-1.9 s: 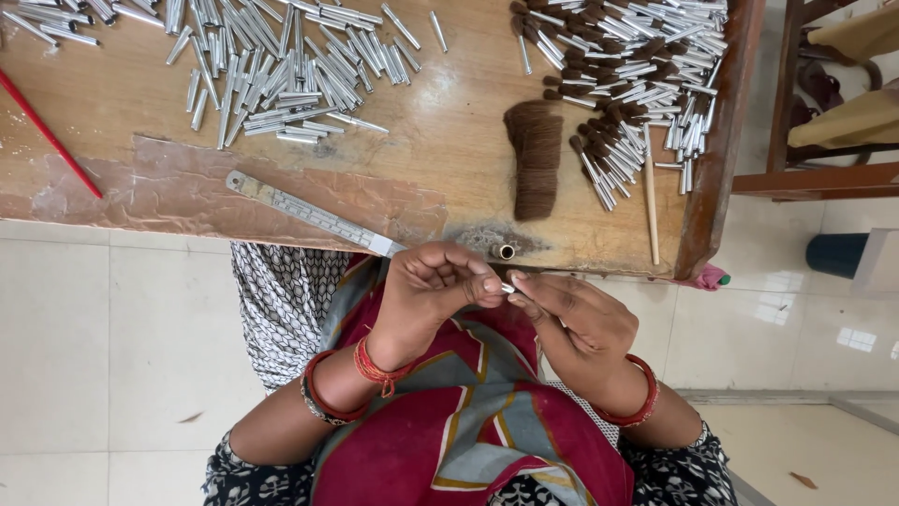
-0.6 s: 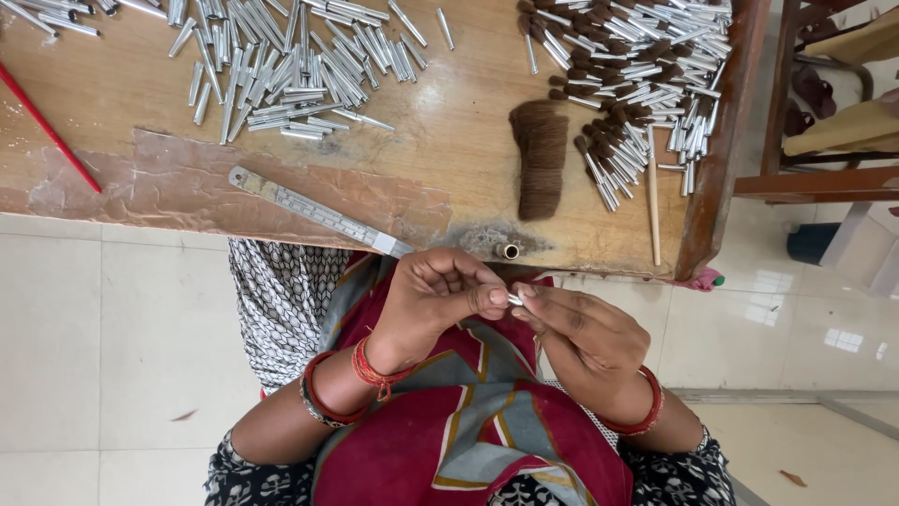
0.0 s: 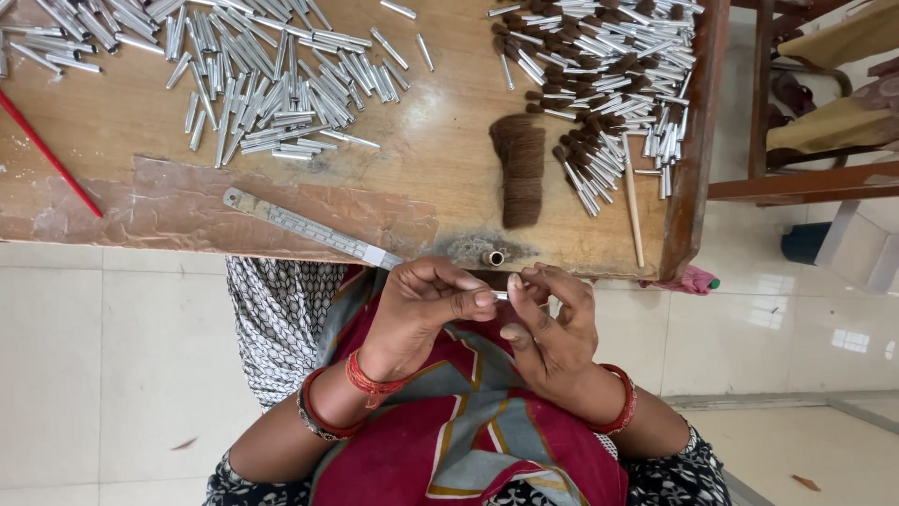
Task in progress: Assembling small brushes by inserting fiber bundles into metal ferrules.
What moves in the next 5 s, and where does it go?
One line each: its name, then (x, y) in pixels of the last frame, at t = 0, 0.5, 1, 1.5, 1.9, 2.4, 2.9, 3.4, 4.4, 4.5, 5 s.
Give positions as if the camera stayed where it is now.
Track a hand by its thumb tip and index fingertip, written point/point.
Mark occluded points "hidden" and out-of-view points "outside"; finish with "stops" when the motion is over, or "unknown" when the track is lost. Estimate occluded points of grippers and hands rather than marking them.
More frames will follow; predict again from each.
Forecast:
wooden stick: (632, 200) (632, 200) (578, 266) (534, 290) (569, 266) (629, 220) stops
metal ferrule with brown bristles: (496, 295) (477, 267) (459, 240) (469, 246) (461, 234) (497, 276) (503, 281) (496, 280) (403, 270) (401, 270) (459, 262)
left hand: (479, 299)/(474, 290) (474, 274)/(477, 263) (452, 246)/(449, 232) (465, 258)/(458, 242) (462, 254)/(455, 234) (494, 288)/(492, 272) (498, 298)/(497, 282) (489, 299)/(482, 272) (336, 277)/(341, 246) (336, 279)/(341, 246) (386, 268)/(365, 239)
right hand: (500, 320)/(508, 285) (595, 234)/(610, 208) (575, 270)/(573, 252) (528, 293)/(517, 271) (574, 279)/(560, 260) (535, 272)/(538, 253) (515, 282)/(514, 274) (504, 292)/(511, 276) (418, 284)/(406, 266) (418, 284)/(405, 266) (467, 277)/(462, 260)

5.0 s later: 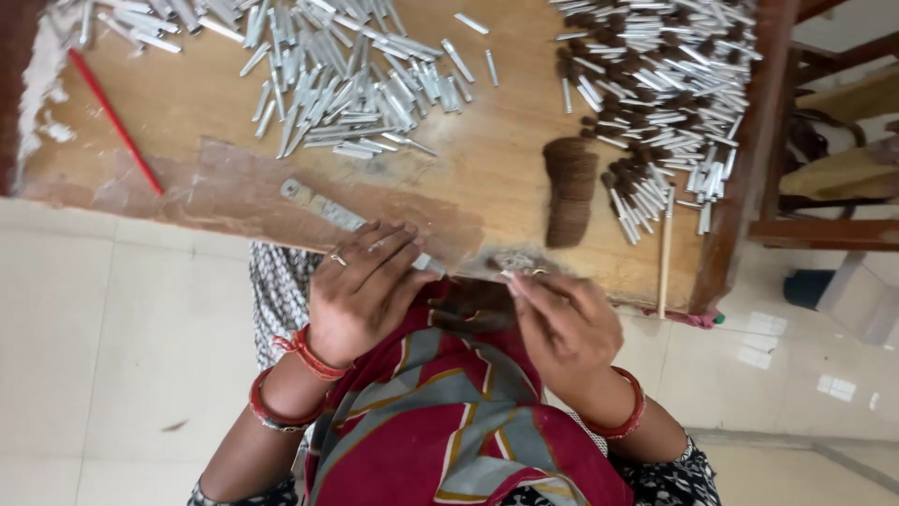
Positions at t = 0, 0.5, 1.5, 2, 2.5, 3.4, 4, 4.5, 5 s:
small tuft of brown fibers: hidden hidden (567, 272) (558, 284) (549, 285) (549, 326) (569, 304) (553, 287) (557, 292)
left hand: (434, 273)/(420, 242) (564, 236)/(586, 158) (552, 258)/(592, 172) (556, 250)/(594, 169) (533, 247)/(537, 180) (537, 324)/(537, 320) (510, 305)/(506, 301) (528, 290)/(551, 269) (532, 299)/(547, 265)
right hand: (513, 291)/(513, 274) (603, 292)/(589, 269) (569, 287)/(567, 271) (567, 302)/(564, 290) (565, 307)/(558, 281) (545, 340)/(557, 314) (578, 314)/(582, 304) (560, 295)/(563, 278) (555, 313)/(577, 277)

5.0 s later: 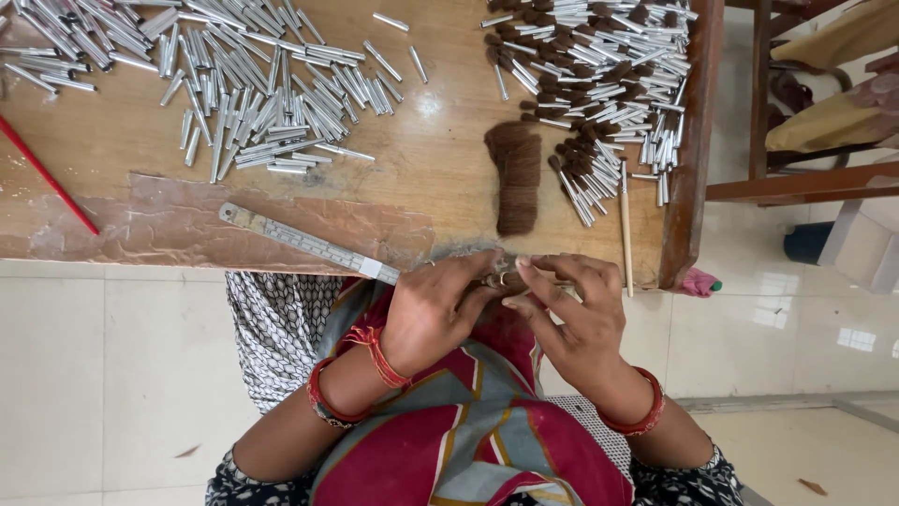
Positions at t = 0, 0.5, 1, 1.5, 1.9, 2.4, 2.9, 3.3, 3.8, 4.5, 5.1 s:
small tuft of brown fibers: (510, 280) (517, 275) (520, 270) (519, 276) (516, 274) (502, 262) (514, 279) (502, 301) (507, 296) (487, 317) (501, 308)
left hand: (488, 289)/(495, 254) (493, 286)/(485, 232) (503, 299)/(487, 260) (502, 301)/(487, 271) (492, 288)/(481, 274) (491, 293)/(487, 277) (496, 311)/(486, 288) (490, 305)/(504, 308) (478, 300)/(484, 300) (483, 322)/(486, 324) (293, 170)/(289, 178)
right hand: (513, 301)/(524, 262) (511, 282)/(511, 256) (521, 277)/(519, 251) (518, 282)/(512, 255) (508, 289)/(507, 249) (506, 275)/(505, 256) (535, 274)/(533, 266) (520, 304)/(514, 294) (544, 308)/(539, 301) (507, 326)/(498, 312) (516, 308)/(511, 296)

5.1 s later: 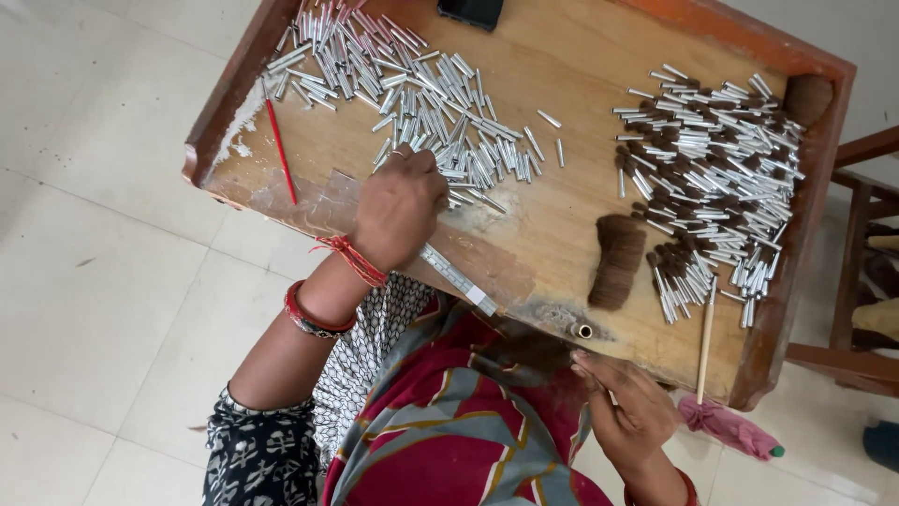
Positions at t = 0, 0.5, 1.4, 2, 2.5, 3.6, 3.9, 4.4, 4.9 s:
wooden stick: (707, 340) (707, 340) (707, 340) (707, 340) (707, 340) (707, 340) (707, 340) (704, 331) (609, 369)
silver metal ferrule: hidden (529, 277) (577, 368) (574, 357) (571, 360) (576, 353) (565, 347) (557, 298) (561, 301)
small tuft of brown fibers: (573, 360) (574, 354) (584, 369) (582, 365) (590, 375) (591, 359) (576, 353) hidden hidden
left hand: (438, 199)/(435, 203) (526, 294)/(545, 269) (565, 352)/(563, 347) (558, 349)/(556, 339) (559, 354)/(554, 342) (558, 347)/(555, 338) (558, 354)/(560, 339) (556, 300)/(559, 292) (559, 302)/(563, 294)
right hand: (586, 365)/(587, 351) (589, 362)/(591, 350) (585, 373)/(595, 362) (587, 371)/(591, 349) (582, 381)/(608, 334) (569, 380)/(590, 351) (575, 366)/(592, 347) (704, 324)/(730, 307) (609, 372)/(603, 341)

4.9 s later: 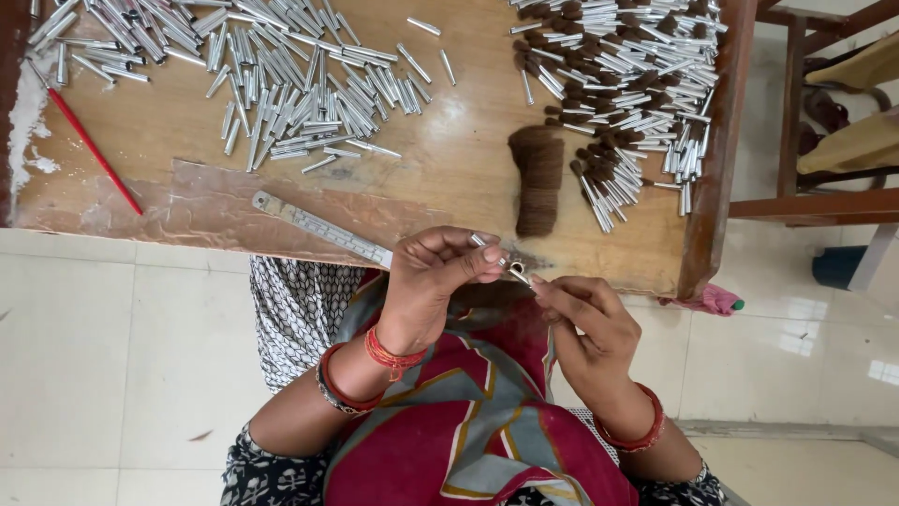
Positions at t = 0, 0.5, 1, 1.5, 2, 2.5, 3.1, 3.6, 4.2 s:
wooden stick: (556, 304) (553, 312) (675, 218) stops
silver metal ferrule: (487, 250) (494, 257) (515, 273) (520, 295) (523, 298) (495, 298) (424, 277) (424, 279) (605, 225)
left hand: (485, 253)/(490, 241) (499, 266)/(497, 256) (512, 288)/(512, 269) (518, 311)/(513, 297) (518, 317)/(522, 301) (470, 334)/(483, 315) (361, 283)/(370, 250) (387, 283)/(378, 253) (536, 224)/(554, 148)
right hand: (555, 308)/(540, 281) (546, 307)/(536, 284) (657, 249)/(666, 224) (531, 299)/(532, 287) (533, 298)/(537, 291) (501, 310)/(504, 302) (438, 294)/(427, 273) (438, 296)/(425, 275) (617, 240)/(618, 217)

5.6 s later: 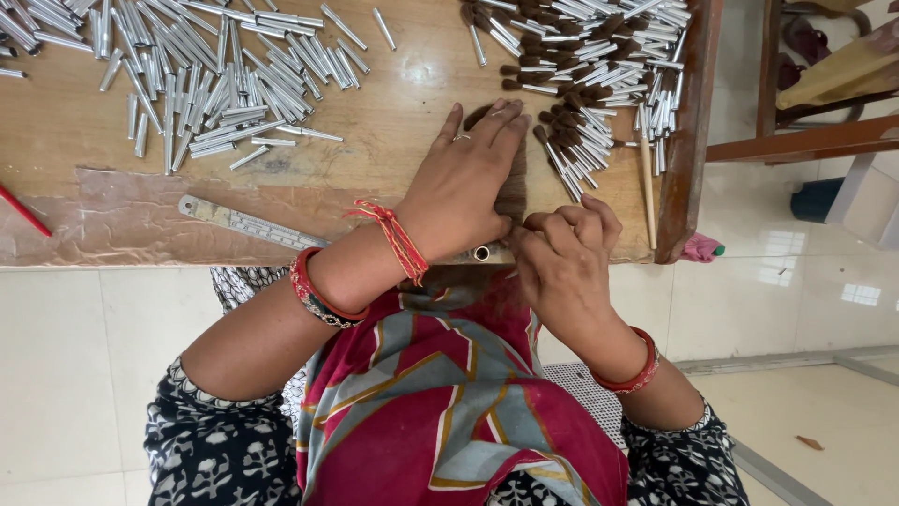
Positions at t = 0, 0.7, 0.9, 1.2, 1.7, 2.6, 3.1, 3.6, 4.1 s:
small brass cup: (482, 253) (482, 253) (482, 253) (482, 253) (482, 253) (496, 251) (495, 253) (498, 262) (488, 244)
small tuft of brown fibers: (513, 229) (500, 249) (498, 255) (491, 278) (496, 290) (505, 251) (505, 254) (505, 263) (493, 246)
left hand: (498, 218)/(521, 117) (455, 214)/(434, 140) (429, 236)/(415, 196) (477, 298)/(478, 270) (486, 293)/(488, 295) (483, 257)/(491, 233) (479, 263)/(486, 214) (483, 272)/(469, 203) (476, 269)/(468, 231)
right hand: (520, 245)/(514, 235) (515, 264)/(504, 240) (520, 275)/(503, 245) (505, 285)/(503, 272) (492, 313)/(499, 275) (514, 254)/(513, 242) (504, 271)/(511, 230) (493, 275)/(494, 240) (497, 255)/(491, 231)

